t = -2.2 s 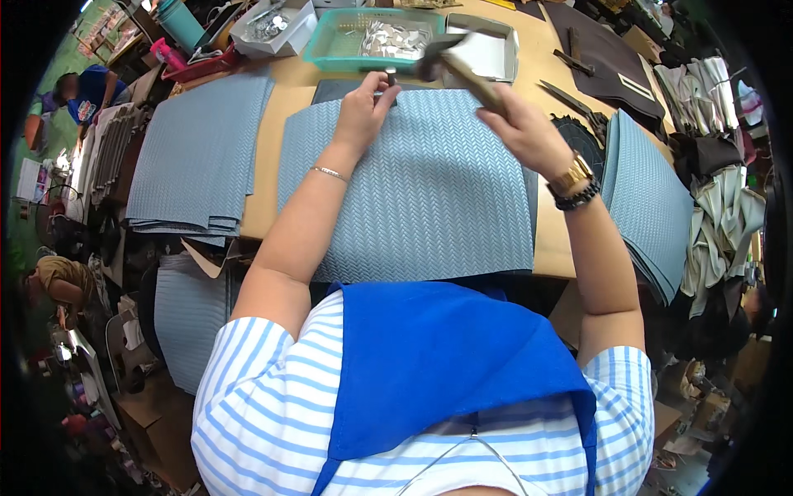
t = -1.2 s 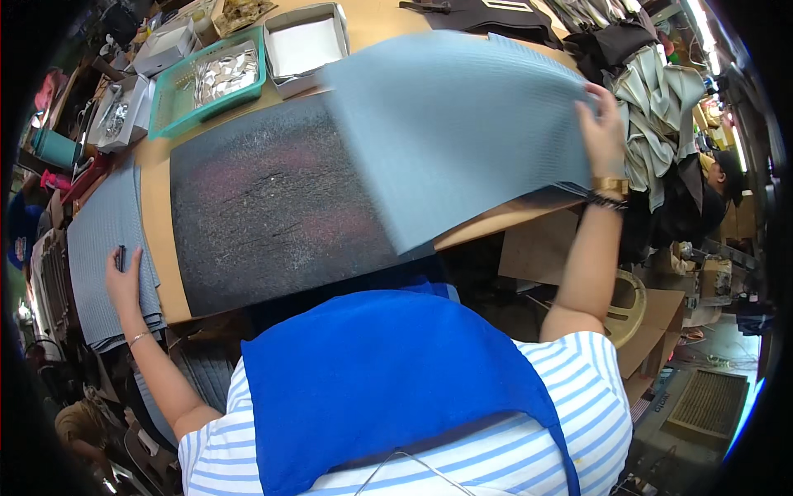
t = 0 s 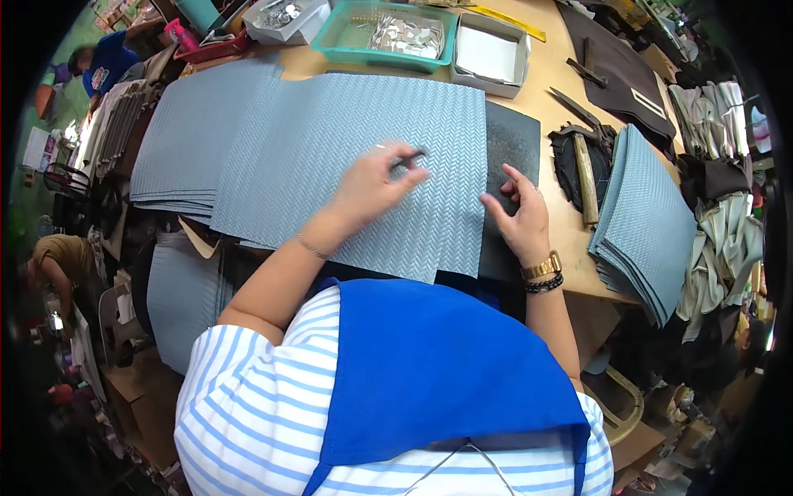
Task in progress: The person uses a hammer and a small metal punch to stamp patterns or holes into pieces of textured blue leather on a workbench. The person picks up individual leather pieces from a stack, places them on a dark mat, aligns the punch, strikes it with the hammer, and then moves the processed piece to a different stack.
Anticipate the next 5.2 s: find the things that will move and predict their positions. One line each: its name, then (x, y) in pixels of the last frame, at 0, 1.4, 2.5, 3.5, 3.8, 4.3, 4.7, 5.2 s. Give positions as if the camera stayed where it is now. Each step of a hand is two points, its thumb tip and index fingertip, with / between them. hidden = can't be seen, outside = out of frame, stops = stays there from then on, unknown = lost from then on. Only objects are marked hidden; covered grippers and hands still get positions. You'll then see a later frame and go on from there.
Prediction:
wooden-handled hammer: (585, 171) (585, 171) (583, 157) (582, 158) (582, 157) (583, 158) (587, 156) (494, 48)
small metal punch: (413, 155) (138, 162) (405, 71) (427, 82) (428, 82) (433, 84) stops
textured blue leather sheet: (378, 167) (366, 167) (416, 182) stops
textured blue leather sheet: (254, 174) (203, 149) (205, 141) stops
left hand: (423, 174)/(412, 161) (142, 158)/(137, 155) (406, 74)/(411, 65) (429, 84)/(431, 69) (430, 85)/(431, 71) (435, 87)/(435, 76) stops
right hand: (488, 195)/(504, 171) (463, 204)/(485, 181) (566, 178)/(582, 169) (568, 180)/(581, 172) (567, 179)/(581, 172) (569, 180)/(582, 173) (584, 168)/(599, 163) (502, 88)/(508, 85)

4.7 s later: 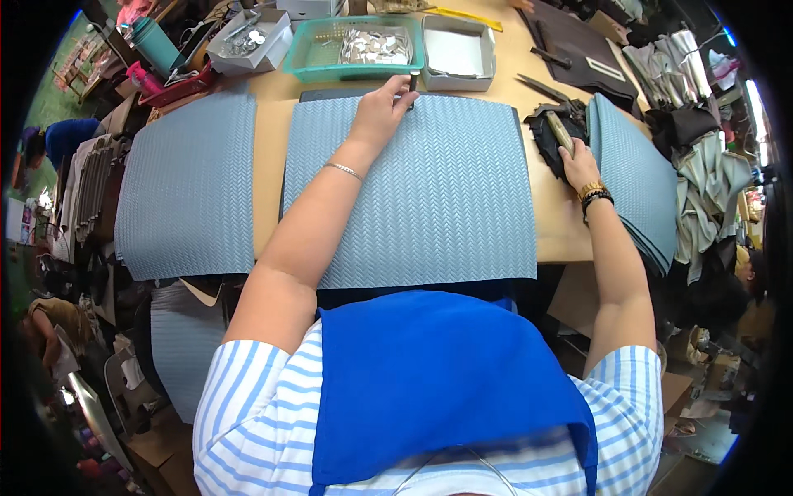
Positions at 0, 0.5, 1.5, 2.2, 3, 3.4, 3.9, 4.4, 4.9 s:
wooden-handled hammer: (561, 133) (468, 48) (570, 138) (570, 138) (570, 138) (568, 134) (568, 146) stops
small metal punch: (413, 89) (411, 90) (372, 71) (248, 106) (190, 185) (435, 156) (360, 91) (358, 83) (371, 93)
textured blue leather sheet: (411, 192) (411, 192) (411, 192) (488, 169) (631, 173) stops
textured blue leather sheet: (188, 190) (188, 190) (188, 190) (188, 190) (185, 190) (385, 200) stops
left hand: (417, 94)/(410, 82) (414, 96)/(406, 82) (382, 76)/(380, 72) (265, 97)/(262, 94) (202, 185)/(201, 188) (444, 169)/(439, 175) (358, 103)/(355, 97) (361, 82)/(361, 74) (377, 94)/(372, 84)
right hand: (560, 145)/(573, 137) (482, 84)/(484, 80) (537, 158)/(547, 141) (585, 144)/(592, 130) (614, 184)/(635, 176) (562, 144)/(568, 137) (484, 182)/(499, 154) stops

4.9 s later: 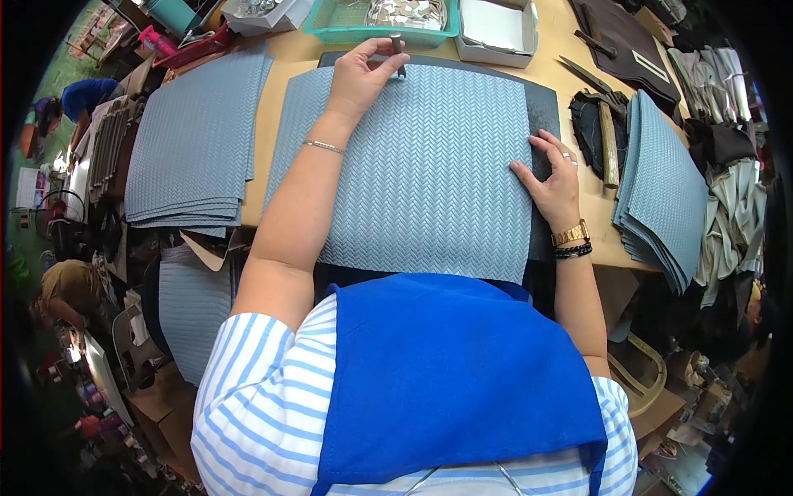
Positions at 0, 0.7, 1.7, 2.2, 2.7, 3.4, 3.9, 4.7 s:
wooden-handled hammer: (608, 140) (604, 122) (457, 36) (615, 148) (615, 148) (615, 148) (615, 148) (608, 132)
small metal punch: (399, 56) (399, 59) (401, 60) (349, 30) (206, 123) (213, 130) (404, 109) (388, 22)
textured blue leather sheet: (403, 169) (400, 170) (400, 170) (400, 170) (418, 165) (667, 209) (669, 181) (671, 183)
textured blue leather sheet: (196, 134) (196, 134) (196, 134) (196, 134) (196, 134) (193, 123) (339, 133) (420, 156)
left hand: (406, 58)/(401, 46) (408, 64)/(401, 52) (410, 64)/(400, 53) (362, 34)/(365, 29) (233, 123)/(206, 130) (224, 125)/(216, 132) (413, 122)/(413, 125) (387, 32)/(390, 28)
right hand: (515, 166)/(534, 140) (589, 135)/(610, 122) (482, 69)/(491, 63) (585, 154)/(591, 137) (496, 183)/(524, 149) (666, 211)/(682, 197) (657, 152)/(673, 159) (596, 145)/(613, 127)

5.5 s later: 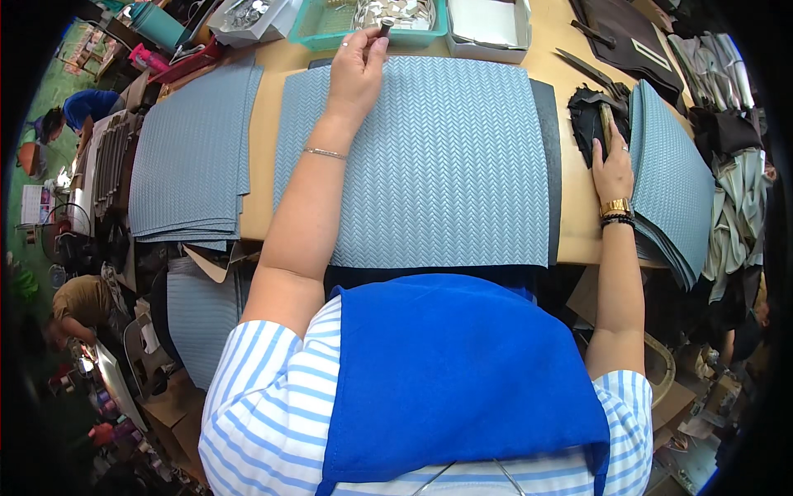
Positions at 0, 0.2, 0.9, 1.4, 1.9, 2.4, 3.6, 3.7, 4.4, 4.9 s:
wooden-handled hammer: (607, 126) (607, 127) (607, 129) (616, 120) outside (599, 107) (633, 162) (633, 162) (617, 132) (613, 129)
small metal punch: (383, 32) (392, 44) (404, 52) (417, 51) (410, 52) (348, 34) (212, 133) (284, 100) (389, 29) (375, 40)
textured blue leather sheet: (413, 161) (413, 161) (413, 161) (413, 161) (413, 161) (413, 161) (664, 169) (681, 185) (676, 177) (676, 177)
textured blue leather sheet: (191, 149) (191, 149) (191, 149) (191, 149) (191, 149) (191, 149) (202, 152) (272, 134) (400, 168) (400, 168)
left hand: (383, 40)/(384, 34) (394, 42)/(391, 34) (406, 49)/(404, 40) (421, 50)/(415, 40) (414, 53)/(408, 42) (361, 35)/(363, 34) (221, 134)/(227, 138) (285, 115)/(292, 116) (397, 38)/(403, 30) (370, 49)/(370, 50)
right hand: (599, 139)/(614, 119) (599, 140)/(614, 119) (599, 140)/(615, 121) (610, 129)/(624, 120) outside (599, 128)/(611, 114) (665, 181)/(682, 181) (675, 188)/(693, 186) (605, 139)/(619, 134) (609, 141)/(621, 136)

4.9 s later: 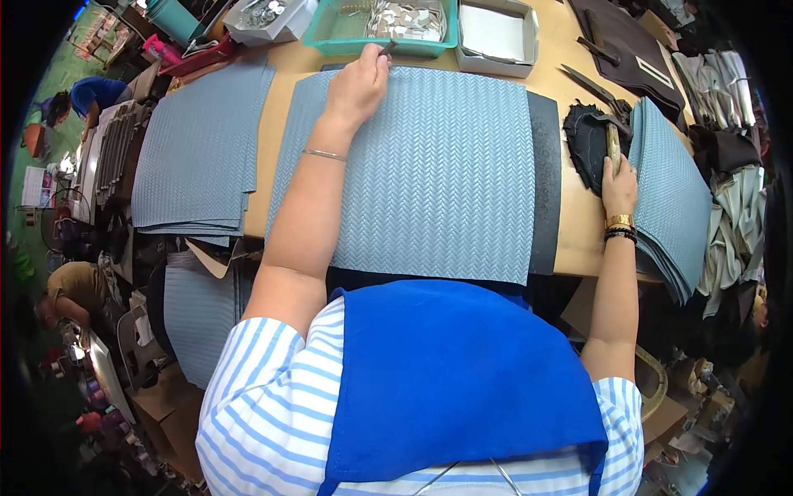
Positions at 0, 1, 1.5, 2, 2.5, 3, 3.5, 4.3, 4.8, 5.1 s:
wooden-handled hammer: (613, 145) (613, 147) (612, 145) (604, 105) (442, 41) (614, 143) (612, 164) (612, 164) (611, 146) (612, 148)
small metal punch: (387, 48) (401, 61) (400, 60) (403, 60) (404, 65) (337, 29) (207, 150) (475, 140) (390, 55) (410, 64)
textured blue leather sheet: (405, 174) (405, 174) (405, 174) (405, 174) (405, 174) (405, 174) (448, 170) (676, 194) stops
textured blue leather sheet: (198, 145) (198, 145) (198, 145) (198, 145) (198, 145) (198, 145) (198, 145) (390, 173) (425, 177) (425, 177)
left hand: (382, 57)/(381, 58) (406, 58)/(403, 48) (408, 59)/(403, 48) (408, 60)/(404, 51) (412, 62)/(407, 54) (343, 31)/(347, 32) (232, 150)/(210, 144) (492, 158)/(485, 155) (392, 52)/(391, 42) (414, 63)/(411, 51)
right hand: (609, 156)/(621, 152) (609, 156)/(622, 153) (608, 155)/(621, 152) (595, 121)/(600, 115) (468, 58)/(475, 46) (593, 163)/(605, 146) (556, 161)/(564, 154) (607, 151)/(622, 137) (605, 155)/(618, 150) (607, 157)/(621, 151)

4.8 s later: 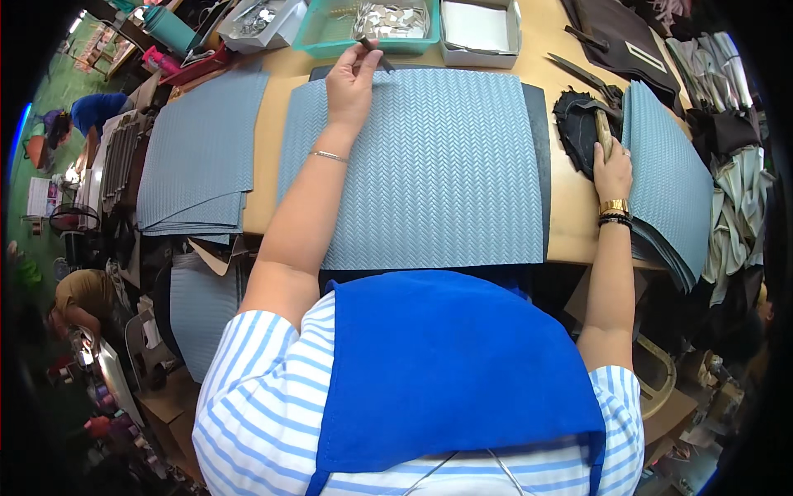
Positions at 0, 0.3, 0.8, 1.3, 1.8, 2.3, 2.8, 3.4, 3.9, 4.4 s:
wooden-handled hammer: (603, 131) (604, 133) (604, 133) (563, 65) (481, 46) (593, 149) (594, 165) (595, 178) (593, 152) (527, 148)
small metal punch: (375, 55) (396, 62) (397, 64) (402, 63) (404, 65) (291, 49) (210, 159) (264, 106) (509, 173) (393, 48)
textured blue leather sheet: (413, 170) (413, 170) (413, 170) (413, 170) (413, 170) (413, 170) (469, 154) (667, 178) stops
textured blue leather sheet: (202, 143) (202, 143) (202, 143) (202, 143) (202, 143) (202, 143) (202, 143) (247, 143) (416, 169) (423, 173)
left hand: (377, 51)/(376, 42) (399, 60)/(396, 49) (400, 64)/(400, 52) (407, 64)/(405, 53) (407, 61)/(406, 58) (304, 41)/(308, 43) (233, 157)/(209, 153) (274, 112)/(277, 110) (522, 180)/(517, 177) (393, 54)/(389, 45)
right hand: (599, 142)/(613, 136) (601, 143)/(615, 137) (601, 142)/(615, 137) (566, 91)/(568, 74) (495, 80)/(504, 72) (562, 167)/(572, 143) (586, 148)/(592, 130) (659, 182)/(678, 184) (592, 169)/(605, 157) (522, 170)/(530, 155)

